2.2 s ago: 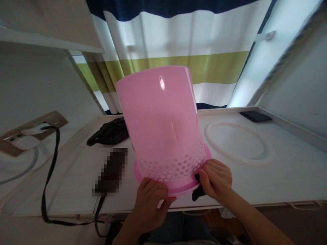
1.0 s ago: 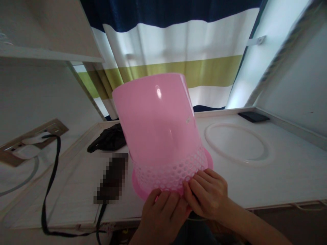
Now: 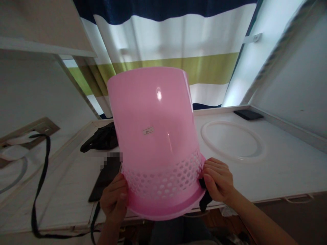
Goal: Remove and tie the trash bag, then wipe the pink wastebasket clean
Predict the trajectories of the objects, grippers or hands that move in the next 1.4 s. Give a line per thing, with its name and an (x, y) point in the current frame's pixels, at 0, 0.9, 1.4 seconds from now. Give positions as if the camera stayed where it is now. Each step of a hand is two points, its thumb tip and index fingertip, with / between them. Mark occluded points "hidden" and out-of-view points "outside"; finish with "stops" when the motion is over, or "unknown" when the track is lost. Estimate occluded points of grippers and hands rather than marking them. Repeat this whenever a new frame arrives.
black cleaning cloth: (205, 198) (211, 193) (213, 188)
right hand: (205, 176)/(205, 185) (211, 167)/(208, 178) (214, 162)/(211, 174)

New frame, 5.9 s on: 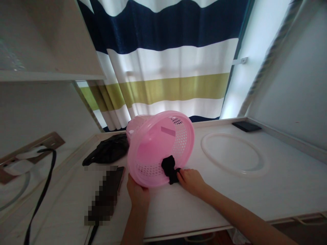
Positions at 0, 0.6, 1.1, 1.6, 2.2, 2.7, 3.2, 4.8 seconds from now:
pink plastic wastebasket: (160, 147) (162, 145) (160, 147) (159, 150) (163, 147) (164, 146) (166, 142) (158, 133)
black cleaning cloth: (171, 169) (156, 177) (128, 175) (150, 109) (196, 122) (199, 147) (210, 140) hidden
left hand: (136, 169)/(137, 165) (143, 169)/(148, 168) unknown
right hand: (178, 173)/(181, 178) (161, 186)/(165, 191) (147, 166)/(154, 170) (166, 114)/(172, 121) (197, 119)/(199, 127) (201, 148)/(202, 153) (216, 135)/(213, 135) (208, 140)/(207, 139)

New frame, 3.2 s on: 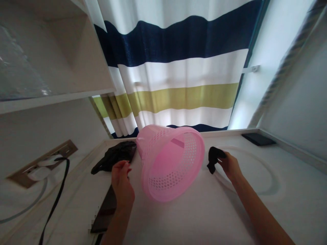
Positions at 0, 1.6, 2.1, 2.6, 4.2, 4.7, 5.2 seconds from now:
pink plastic wastebasket: (169, 161) (161, 150) (164, 150) (164, 141) (169, 144) (166, 140) (164, 139)
black cleaning cloth: (215, 157) hidden hidden (198, 184) (204, 182) stops
left hand: (128, 164)/(127, 163) (124, 140)/(119, 129) (122, 139)/(120, 127) (126, 132)/(129, 129) (140, 144)/(137, 136) (134, 135)/(134, 133) (137, 132)/(139, 131)
right hand: (222, 153)/(219, 151) (213, 156)/(213, 155) unknown

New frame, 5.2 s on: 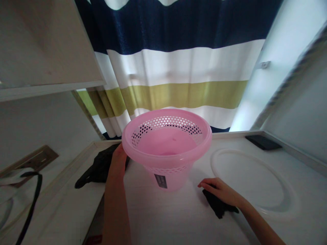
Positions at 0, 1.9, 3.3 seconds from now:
pink plastic wastebasket: (167, 148) (165, 150) (171, 154)
black cleaning cloth: (219, 203) (207, 191) (197, 192)
left hand: (133, 142)/(136, 138) (116, 142)/(117, 139) (177, 166)/(167, 155)
right hand: (203, 186)/(199, 190) (209, 190)/(197, 178) (198, 202)/(186, 196)

